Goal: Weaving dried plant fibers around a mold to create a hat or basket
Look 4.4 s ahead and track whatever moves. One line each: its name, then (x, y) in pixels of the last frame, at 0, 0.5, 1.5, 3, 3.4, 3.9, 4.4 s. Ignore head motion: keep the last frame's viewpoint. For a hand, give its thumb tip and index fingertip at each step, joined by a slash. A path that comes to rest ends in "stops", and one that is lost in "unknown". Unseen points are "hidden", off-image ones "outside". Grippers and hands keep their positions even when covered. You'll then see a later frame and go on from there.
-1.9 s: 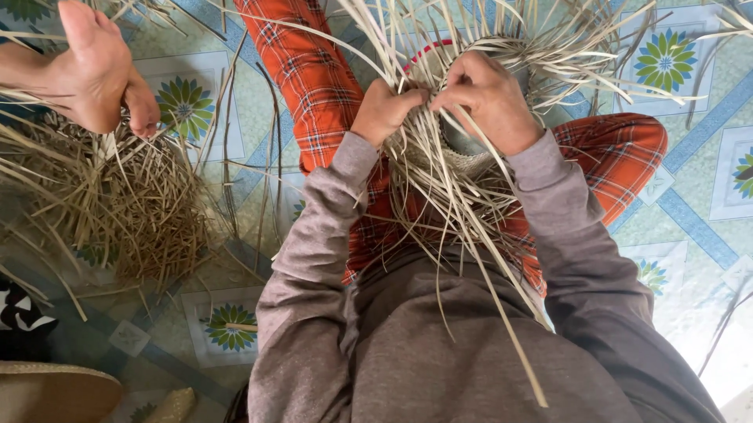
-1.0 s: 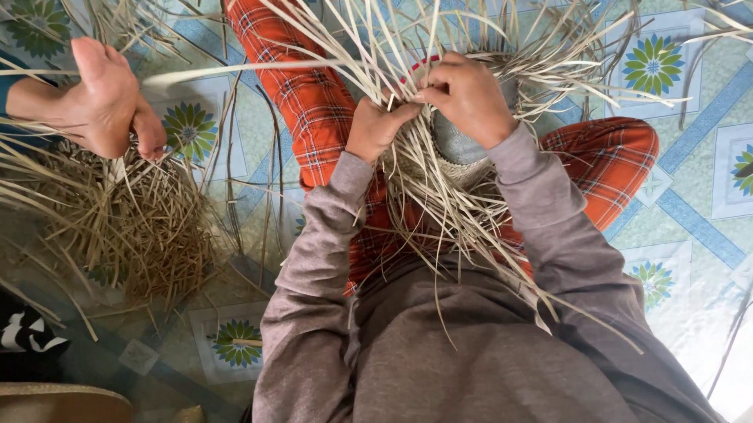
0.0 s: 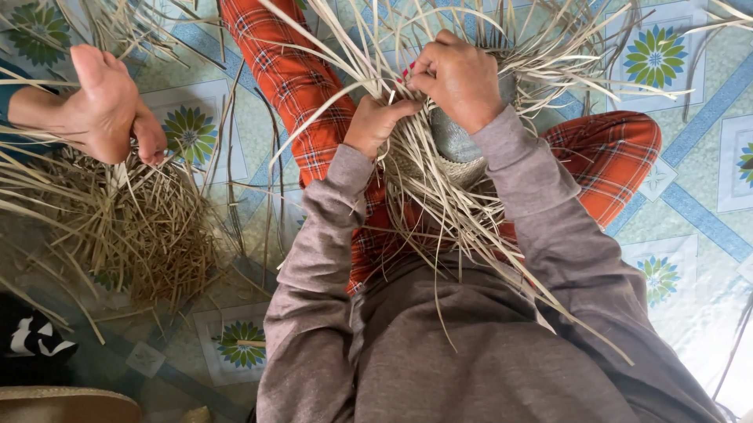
left hand: (416, 108)/(412, 107) (421, 104)/(412, 101) (422, 105)/(409, 118) (401, 83)/(394, 105) (389, 131)/(384, 134) (346, 170)/(348, 166) (356, 133)/(358, 134)
right hand: (415, 80)/(424, 80) (443, 139)/(441, 145) (450, 84)/(458, 98) (422, 194)/(414, 191) (415, 160)/(406, 156) (408, 161)/(401, 158) (402, 156)/(400, 141)

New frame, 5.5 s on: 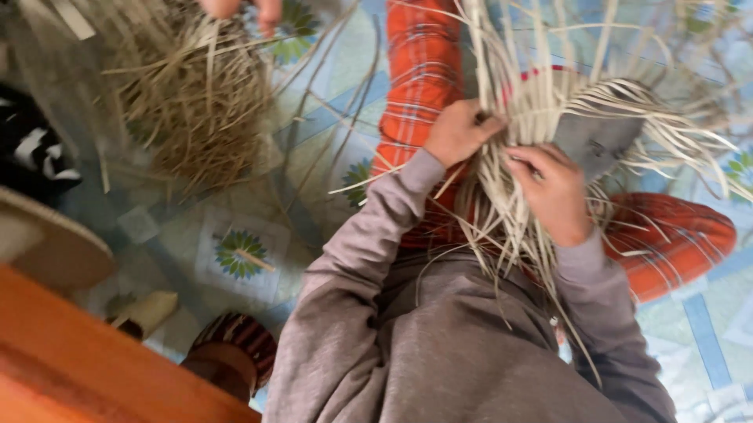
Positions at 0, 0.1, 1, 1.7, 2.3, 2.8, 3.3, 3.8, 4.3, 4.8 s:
long pale fiber strand: hidden hidden (626, 286) (575, 292) (723, 392) (553, 333) (543, 314) (587, 336) (648, 338) hidden
thin dark fiber strand: hidden hidden hidden hidden (716, 287) (716, 287) (728, 317) outside hidden hidden
left hand: (497, 124)/(493, 119) (495, 123)/(489, 118) (459, 198)/(468, 187) (536, 227)/(551, 223) (614, 317)/(624, 317) (511, 299)/(518, 299) (501, 271)/(500, 267) (534, 298)/(537, 297) (635, 321)/(647, 324) (558, 149)/(561, 148)
right hand: (507, 159)/(507, 151) (520, 163)/(520, 152) (687, 303)/(699, 301) (630, 295)/(648, 278) (679, 343)/(691, 353) (627, 242)/(612, 257) (700, 292)/(693, 291) (693, 273)/(699, 275) (650, 353)/(652, 352) (689, 369)/(688, 372)

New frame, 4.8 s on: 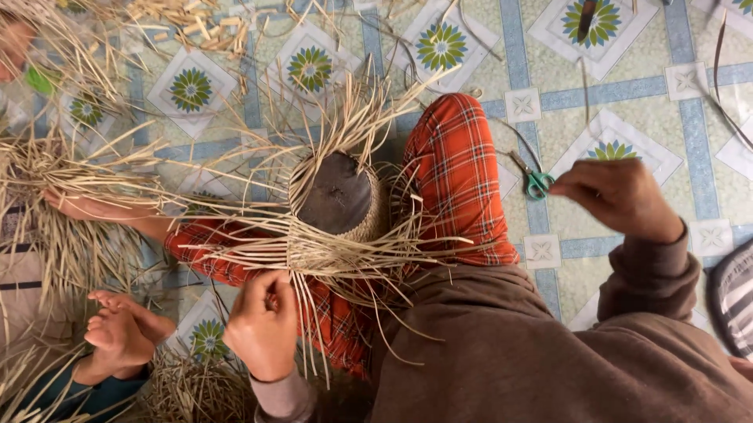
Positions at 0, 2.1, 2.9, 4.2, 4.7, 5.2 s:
woven fiber basket on mold: (337, 206) (337, 206) (337, 206) (321, 193) (306, 195) (305, 191)
long pale fiber strand: hidden (367, 258) (266, 268) (306, 264) (286, 254) (286, 243)
left hand: (280, 275)/(279, 275) (271, 312)/(283, 322) (266, 353)/(274, 348) (260, 361)/(258, 355) (285, 269)/(279, 263) (287, 256)/(290, 248)
right hand: (555, 193)/(560, 195) (421, 226)/(419, 229) (268, 143)/(250, 150) (289, 218)/(293, 215) (282, 234)/(284, 230) (282, 235)/(284, 232)

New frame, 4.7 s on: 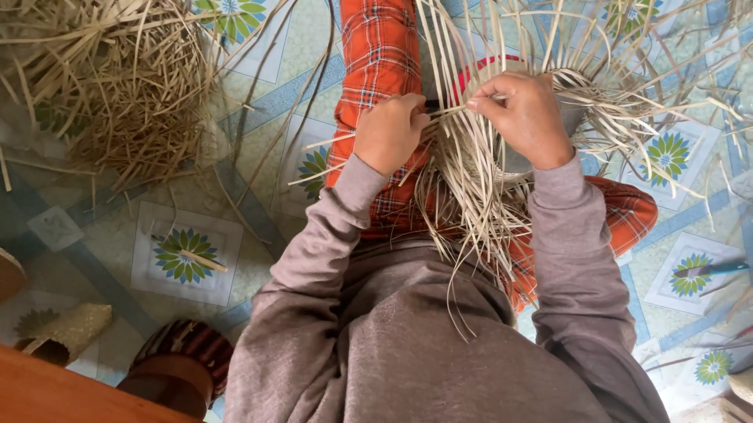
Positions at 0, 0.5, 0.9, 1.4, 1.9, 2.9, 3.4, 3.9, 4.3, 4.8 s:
woven fiber basket on mold: (518, 120) (521, 116) (522, 117) (520, 116) (520, 118) (516, 125) (549, 119) (526, 124) (519, 121) (516, 122)
green-handled scissors: (565, 303) (565, 303) (565, 303) (565, 303) (565, 303) (565, 303) (565, 303) (565, 303) (580, 282) (577, 285)
long pale fiber strand: (441, 113) (455, 108) (452, 108) (454, 106) (461, 106) (480, 99) hidden hidden hidden hidden
left hand: (421, 116)/(420, 102) (440, 114)/(443, 111) (430, 119)/(437, 112) (439, 113)/(438, 110) (453, 110)/(443, 106) (454, 108)/(439, 117) (492, 100)/(477, 102) (469, 105)/(454, 110) (469, 101)/(455, 114) (461, 101)/(452, 114)
right hand: (470, 102)/(477, 106) (468, 102)/(475, 107) (467, 102)/(473, 105) (468, 102)/(473, 105) (469, 101)/(472, 105) (518, 67)/(523, 86) unknown

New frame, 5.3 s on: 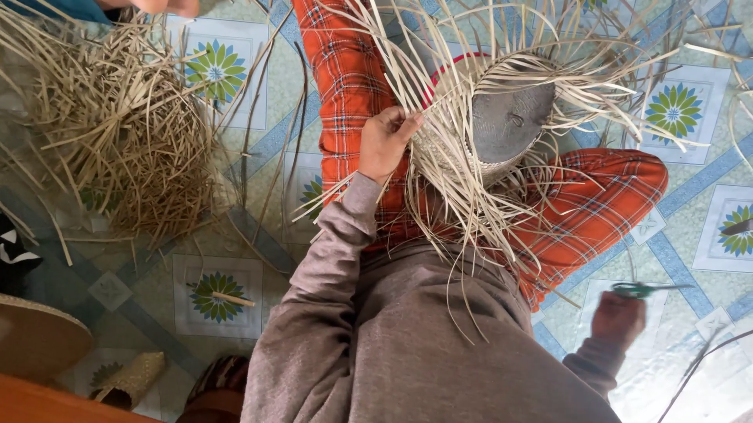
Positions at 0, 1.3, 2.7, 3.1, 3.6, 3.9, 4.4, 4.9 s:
green-handled scissors: (641, 289) (451, 154) (443, 157) (445, 157) (447, 157) (448, 157) (522, 178) (592, 273)
right hand: (630, 291)/(637, 287) (459, 169)/(466, 140) (454, 169)/(456, 148) (453, 168)/(452, 147) (446, 169)/(447, 150) (450, 169)/(450, 149) (519, 180)/(536, 153) (599, 269)/(619, 264)

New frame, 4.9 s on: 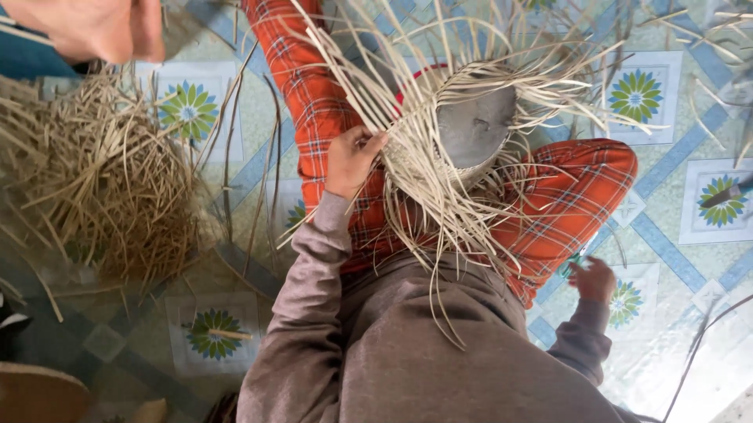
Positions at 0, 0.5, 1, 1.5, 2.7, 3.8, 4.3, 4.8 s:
right hand: (580, 258)/(598, 250) (473, 71)/(465, 53) (682, 201)/(672, 196) (608, 184)/(609, 172) (396, 124)/(398, 131) (395, 130)/(393, 135) (396, 123)/(398, 131) (397, 121)/(399, 129)

